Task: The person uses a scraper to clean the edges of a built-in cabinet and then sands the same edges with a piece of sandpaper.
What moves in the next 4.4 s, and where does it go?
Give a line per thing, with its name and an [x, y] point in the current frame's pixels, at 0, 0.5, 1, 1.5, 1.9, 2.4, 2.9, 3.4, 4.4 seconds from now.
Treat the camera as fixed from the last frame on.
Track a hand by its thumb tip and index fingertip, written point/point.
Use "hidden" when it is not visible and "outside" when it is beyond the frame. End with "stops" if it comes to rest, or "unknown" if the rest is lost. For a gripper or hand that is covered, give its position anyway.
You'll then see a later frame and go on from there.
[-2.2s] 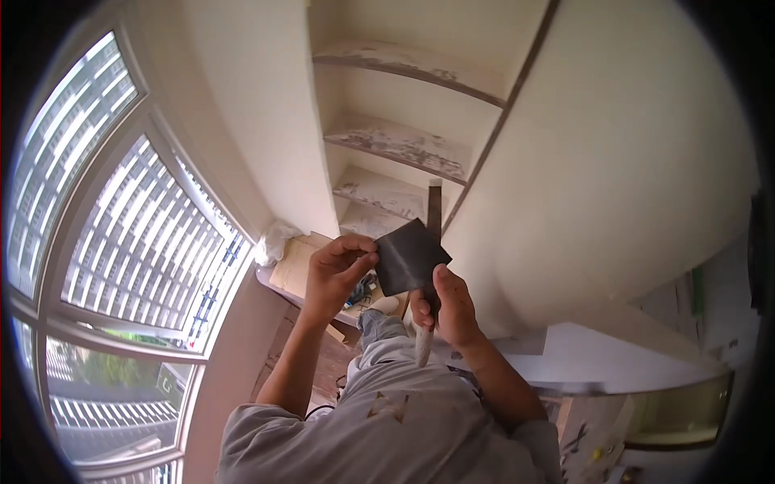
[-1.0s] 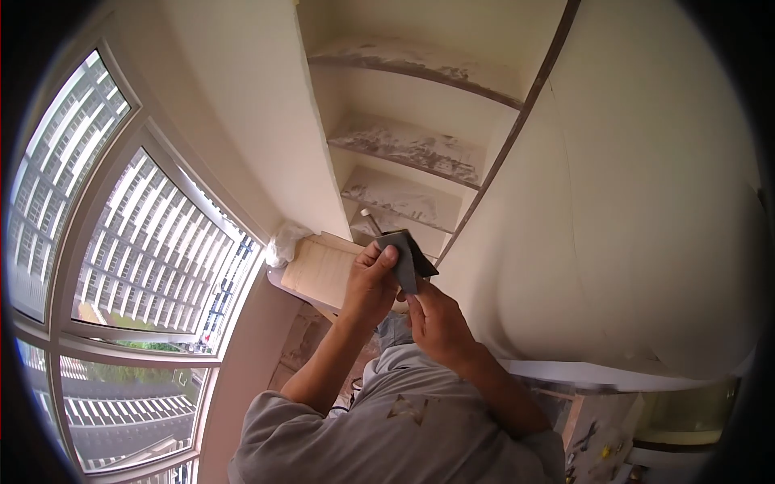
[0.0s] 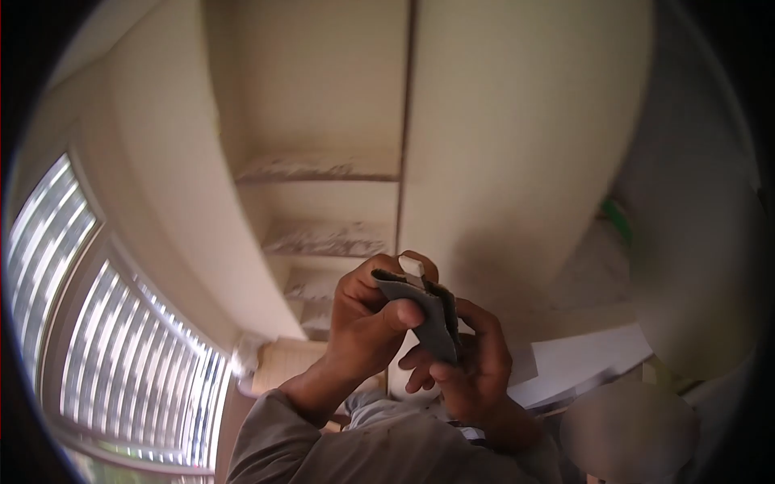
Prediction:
dark gray sandpaper: [430, 313] [543, 332] [617, 325] [618, 276] [600, 239] [604, 242] [622, 208] [651, 151] [670, 54]
flat metal file (scraper) with pale handle: [414, 276] [511, 405] [588, 385] [581, 397] [600, 312] [595, 311] [571, 355] [602, 322] [648, 248]
left hand: [408, 310]/[419, 296] [558, 320]/[555, 291] [640, 321]/[632, 272] [593, 234]/[612, 227] [605, 186]/[609, 193] [619, 173]/[625, 187] [643, 160]/[659, 170] [678, 90]/[679, 85] unknown
right hand: [426, 361]/[441, 294] [502, 366]/[541, 295] [589, 352]/[597, 297] [603, 292]/[593, 280] [578, 271]/[595, 236] [571, 276]/[601, 227] [593, 255]/[618, 204] [637, 193]/[639, 152] [665, 81]/[664, 48]

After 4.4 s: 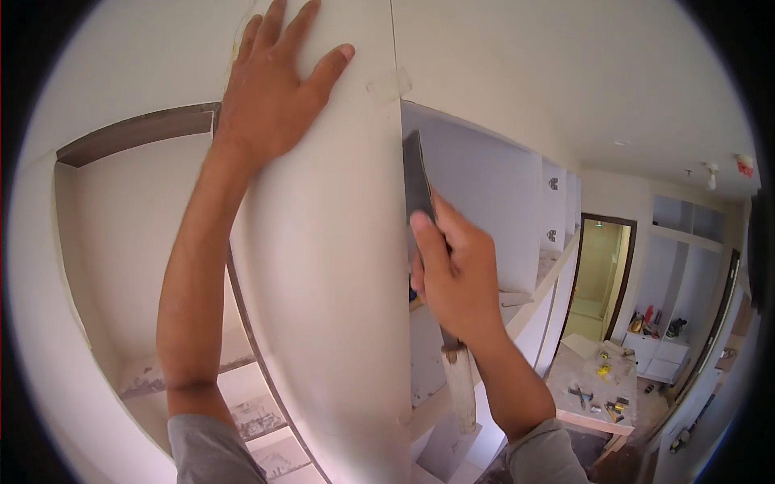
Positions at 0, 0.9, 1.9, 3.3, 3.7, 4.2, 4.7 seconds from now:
dark gray sandpaper: [417, 179] [418, 159] [420, 154] [420, 146] [432, 137] [417, 124] [420, 121]
flat metal file (scraper) with pale handle: [449, 336] [453, 327] [416, 287] [420, 202] [434, 199] [414, 191] [412, 185]
left hand: [343, 50]/[312, 2] [347, 50]/[316, 0] [437, 125]/[446, 130] [461, 91]/[453, 85] [432, 124]/[440, 126] [422, 107]/[431, 118] [429, 91]/[437, 104]
right hand: [414, 213]/[412, 173] [419, 197]/[420, 161] [410, 186]/[411, 154] [399, 184]/[415, 147] [408, 171]/[419, 139] [393, 169]/[399, 138] [384, 166]/[393, 139]

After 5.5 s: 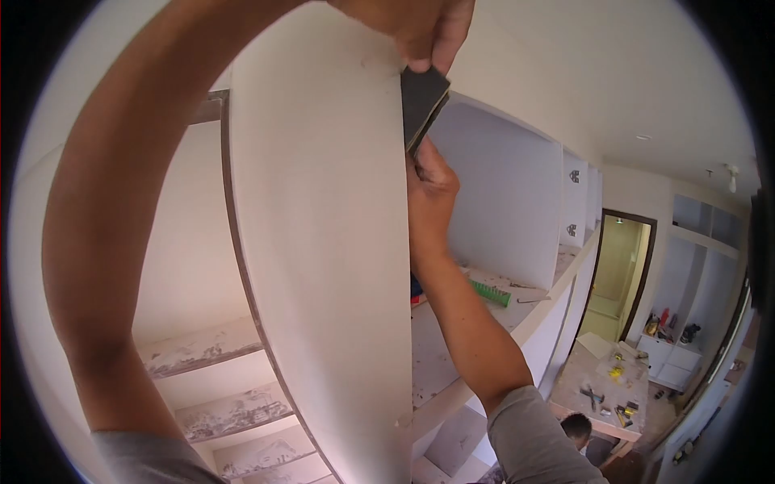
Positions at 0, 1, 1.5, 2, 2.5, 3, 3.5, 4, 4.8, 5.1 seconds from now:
dark gray sandpaper: [421, 103] [422, 98] [419, 112] [412, 123] [416, 137] [422, 115] [417, 165] [420, 158] [416, 166] [413, 177]
flat metal file (scraper) with pale handle: [418, 167] [423, 159] [421, 169] [421, 171] [421, 173] [420, 175] [415, 280] [446, 306] [456, 283] [460, 289]
left hand: [437, 57]/[438, 69] [433, 62]/[438, 73] [434, 69]/[440, 82] [425, 82]/[429, 97] [440, 98]/[441, 114] [435, 80]/[435, 92] [425, 118]/[425, 132] [419, 108]/[415, 121] [411, 137]/[409, 148] [421, 141]/[411, 156]
right hand: [400, 143]/[405, 111] [397, 148]/[405, 110] [398, 150]/[402, 118] [389, 161]/[394, 130] [394, 175]/[395, 144] [399, 160]/[398, 130] [411, 213]/[413, 172] [436, 209]/[427, 168] [416, 214]/[414, 166] [422, 226]/[407, 183]

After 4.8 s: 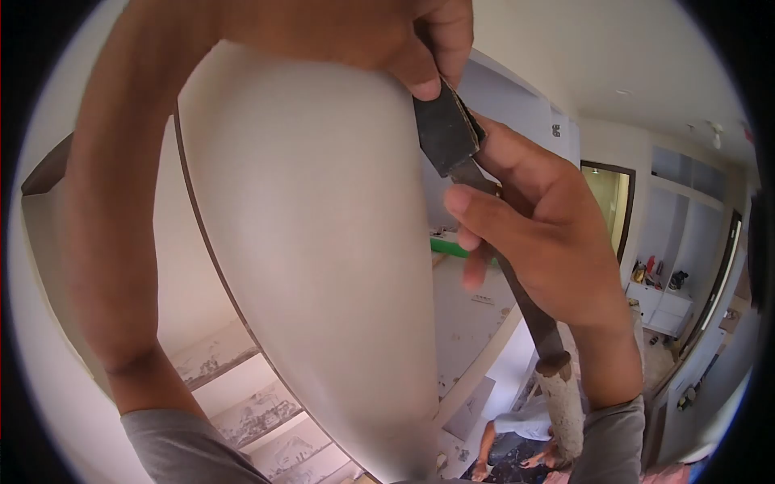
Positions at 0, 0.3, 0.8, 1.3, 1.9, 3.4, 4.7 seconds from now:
dark gray sandpaper: [446, 127] [443, 141] [451, 194] [446, 190] [451, 173] [470, 129] [450, 156]
flat metal file (scraper) with pale handle: [513, 276] [517, 282] [491, 239] [554, 354] [563, 334] [575, 278] [521, 285]
left hand: [448, 86]/[437, 102] [463, 91]/[441, 113] [465, 133]/[432, 158] outside [187, 199]/[188, 156] [466, 128]/[449, 119] [450, 117]/[432, 129]
right hand: [451, 190]/[431, 127] [459, 205]/[424, 150] [466, 247]/[430, 178] [473, 250]/[423, 171] [479, 237]/[432, 162] [442, 202]/[461, 190] [478, 179]/[493, 232]

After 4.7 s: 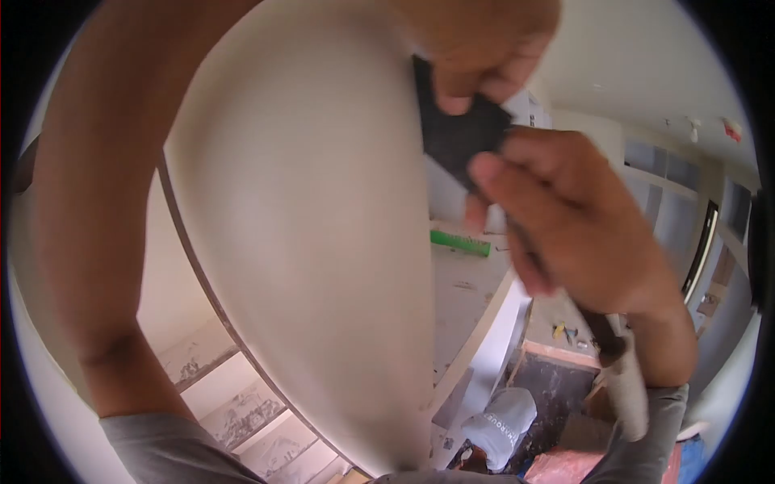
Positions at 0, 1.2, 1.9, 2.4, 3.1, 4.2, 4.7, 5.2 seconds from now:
dark gray sandpaper: [461, 133] [438, 279] [461, 264] [453, 249] [447, 190] [461, 242] [453, 291] [447, 311]
flat metal file (scraper) with pale handle: [533, 260] [556, 389] [543, 319] [585, 366] [578, 342] [583, 365] [595, 383] [573, 391]
left hand: [469, 94]/[446, 105] [463, 273]/[420, 239] [462, 260]/[415, 228] [498, 235]/[436, 201] [577, 166]/[433, 147] [561, 216]/[449, 204] [488, 282]/[460, 250] [464, 286]/[448, 267]
right hand: [486, 158]/[496, 211] [459, 308]/[459, 314] [493, 303]/[489, 313] [479, 268]/[479, 291] [474, 223]/[500, 270] [482, 266]/[509, 302] [480, 312]/[489, 327] [464, 324]/[476, 342]

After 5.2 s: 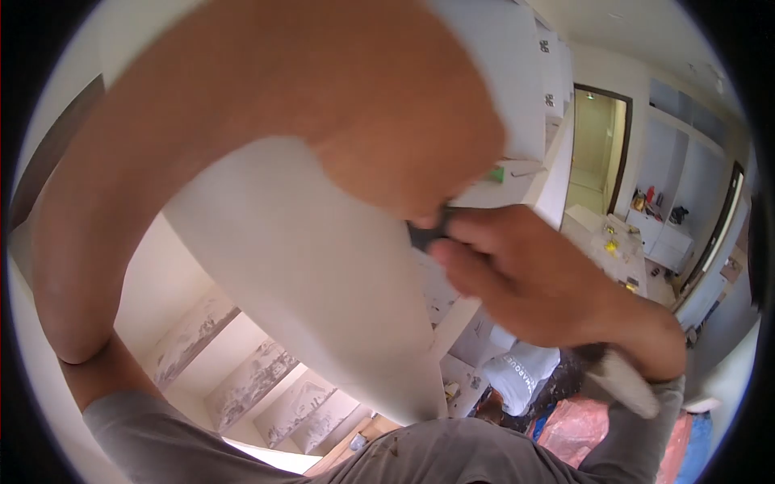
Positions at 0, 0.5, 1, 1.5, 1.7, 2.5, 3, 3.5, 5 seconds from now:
dark gray sandpaper: [425, 235] hidden hidden hidden hidden hidden hidden hidden [461, 326]
flat metal file (scraper) with pale handle: [590, 353] [594, 373] [579, 382] [563, 398] [569, 398] [589, 406] [586, 399] [578, 398] [567, 403]
left hand: [440, 201]/[422, 179] [428, 233]/[384, 220] [442, 267]/[404, 260] [448, 301]/[415, 298] [455, 307]/[423, 302] [471, 323]/[441, 320] [461, 317]/[433, 312] [458, 311]/[431, 307] [435, 289]/[435, 280]
right hand: [450, 252]/[469, 275] [464, 286]/[454, 286] [461, 309]/[450, 305] [459, 331]/[448, 325] [470, 337]/[459, 334] [488, 348]/[471, 342] [485, 338]/[480, 349] [485, 336]/[475, 340] [479, 344]/[489, 353]

